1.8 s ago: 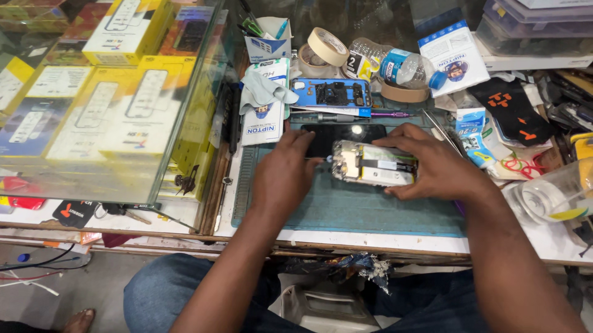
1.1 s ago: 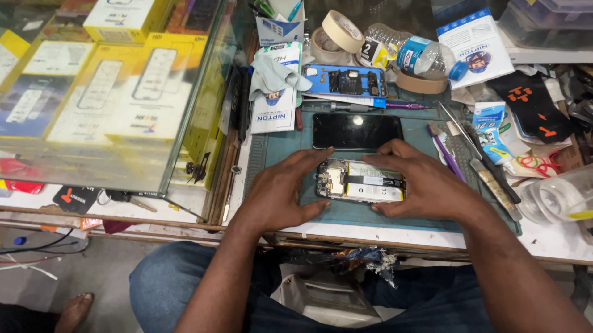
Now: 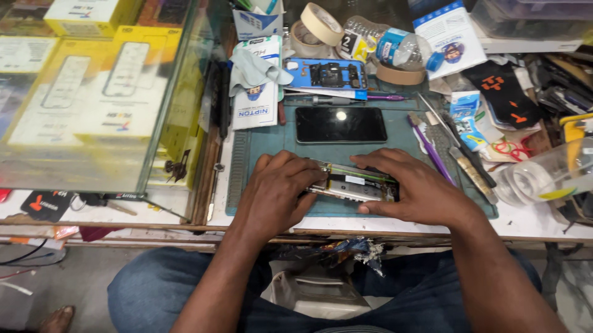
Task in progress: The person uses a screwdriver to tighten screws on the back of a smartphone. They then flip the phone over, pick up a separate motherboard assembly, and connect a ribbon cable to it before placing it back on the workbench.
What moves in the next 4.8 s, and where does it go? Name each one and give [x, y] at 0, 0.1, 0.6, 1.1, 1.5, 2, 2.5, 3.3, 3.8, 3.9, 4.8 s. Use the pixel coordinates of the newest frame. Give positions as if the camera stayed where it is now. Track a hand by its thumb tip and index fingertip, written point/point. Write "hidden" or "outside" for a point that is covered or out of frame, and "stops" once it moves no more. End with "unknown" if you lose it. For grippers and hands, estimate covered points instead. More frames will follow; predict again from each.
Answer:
left hand: [312, 196]/[321, 178] [312, 197]/[321, 177] [310, 198]/[321, 176] [311, 197]/[321, 174] [311, 196]/[323, 173] [312, 198]/[327, 178] [313, 201]/[324, 174] [332, 213]/[326, 180] [339, 212]/[325, 177] [338, 212]/[324, 176] [341, 195]/[324, 172]
right hand: [364, 215]/[354, 159] [375, 219]/[368, 160] [398, 220]/[399, 182] [398, 204]/[394, 183] [399, 202]/[394, 183] [411, 197]/[398, 176] [409, 199]/[398, 177] [386, 215]/[394, 180] [386, 214]/[395, 181] [386, 215]/[394, 182] [365, 206]/[360, 177]

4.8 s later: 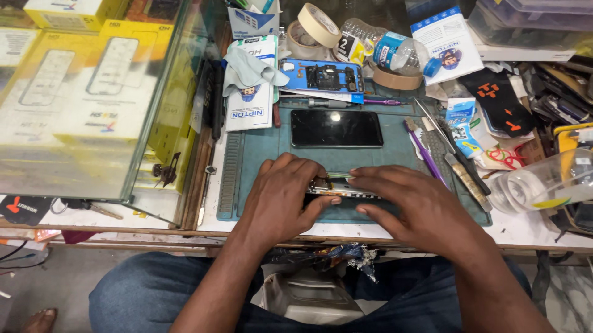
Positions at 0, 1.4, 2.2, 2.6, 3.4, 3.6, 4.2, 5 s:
opened phone chassis with battery and motherboard: [343, 187] [339, 176] stops
left hand: [336, 200]/[320, 177] [330, 167]/[311, 178] stops
right hand: [361, 212]/[356, 182] [343, 180]/[338, 169] [346, 185]/[341, 170] [342, 185]/[342, 170] [344, 182]/[347, 172] stops

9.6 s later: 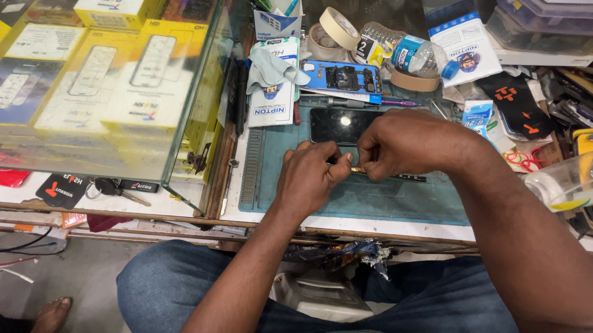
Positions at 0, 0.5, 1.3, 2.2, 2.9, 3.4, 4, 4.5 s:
left hand: [354, 159]/[335, 172] [353, 159]/[335, 173] [354, 158]/[334, 171] [353, 161]/[334, 173] [355, 161]/[337, 170] [354, 160]/[334, 172] [351, 162]/[334, 171] [357, 172]/[338, 173]

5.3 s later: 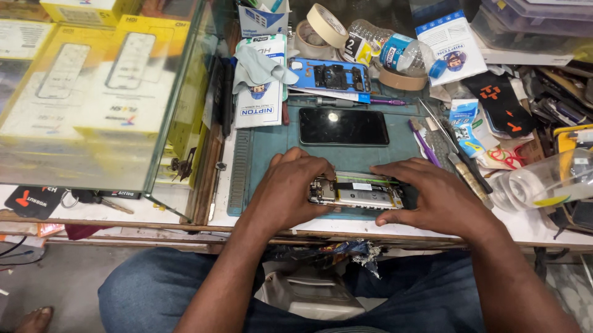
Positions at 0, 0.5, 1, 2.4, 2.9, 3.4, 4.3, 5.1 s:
opened phone chassis with battery and motherboard: [357, 192] [363, 196] [361, 183] [354, 179] [352, 176] [347, 177] [337, 181] [351, 133]
left hand: [331, 212]/[329, 179] [337, 218]/[339, 158] [332, 202]/[326, 120] [311, 165]/[321, 135] [319, 163]/[322, 139] [314, 163]/[318, 140] [310, 161]/[319, 143] [354, 151]/[334, 112]
right hand: [380, 224]/[375, 168] [381, 226]/[368, 158] [380, 217]/[376, 144] [372, 208]/[372, 152] [371, 213]/[384, 150] [408, 177]/[406, 159] [338, 220]/[344, 147] [350, 168]/[351, 109]

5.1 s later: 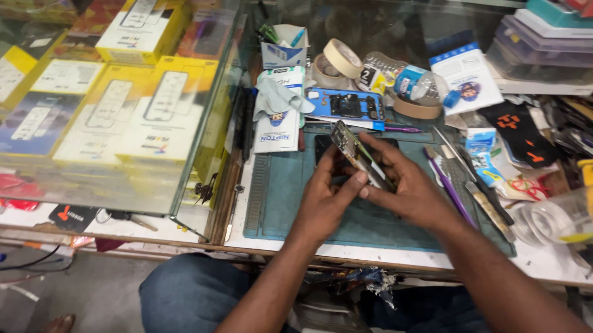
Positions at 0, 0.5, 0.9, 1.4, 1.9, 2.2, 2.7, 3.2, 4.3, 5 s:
opened phone chassis with battery and motherboard: [361, 159] [368, 156] [366, 161] [359, 170] [358, 176] [353, 178] [359, 180] [366, 184] stops
left hand: [364, 176]/[346, 138] [363, 162]/[347, 128] [367, 176]/[359, 145] [363, 182]/[339, 143] [359, 183]/[337, 146] [354, 178]/[332, 145] [358, 184]/[344, 148] [374, 191]/[360, 152] [377, 196]/[358, 155] [380, 194]/[363, 155]
right hand: [360, 193]/[362, 136] [368, 183]/[352, 133] [370, 199]/[356, 137] [364, 203]/[347, 148] [363, 216]/[351, 152] [366, 195]/[361, 148] [372, 184]/[359, 151] [375, 177]/[366, 154] [372, 183]/[370, 156] [374, 185]/[372, 153]

